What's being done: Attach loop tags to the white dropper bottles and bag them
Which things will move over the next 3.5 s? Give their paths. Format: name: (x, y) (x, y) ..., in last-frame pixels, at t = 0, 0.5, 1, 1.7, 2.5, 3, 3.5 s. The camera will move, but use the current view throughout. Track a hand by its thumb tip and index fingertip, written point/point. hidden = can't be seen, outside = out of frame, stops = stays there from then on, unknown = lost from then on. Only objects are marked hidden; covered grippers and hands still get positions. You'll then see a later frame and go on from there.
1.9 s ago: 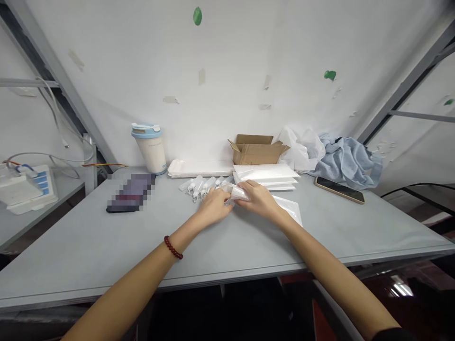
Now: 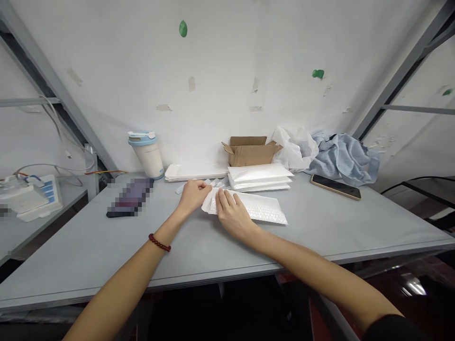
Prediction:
white padded mailer envelope: (250, 206) (254, 205) (255, 201) (256, 202) (264, 200) (266, 173) (260, 168)
left hand: (213, 187)/(209, 194) (213, 188)/(210, 195) (212, 187)/(209, 194) (213, 180)/(210, 193) (223, 195)/(229, 192) (232, 173)/(229, 182) (233, 173)/(232, 171)
right hand: (222, 205)/(216, 193) (227, 200)/(221, 193) (232, 196)/(227, 188) (231, 196)/(226, 191) (237, 190)/(231, 184) (241, 176)/(241, 167) (266, 175)/(263, 170)

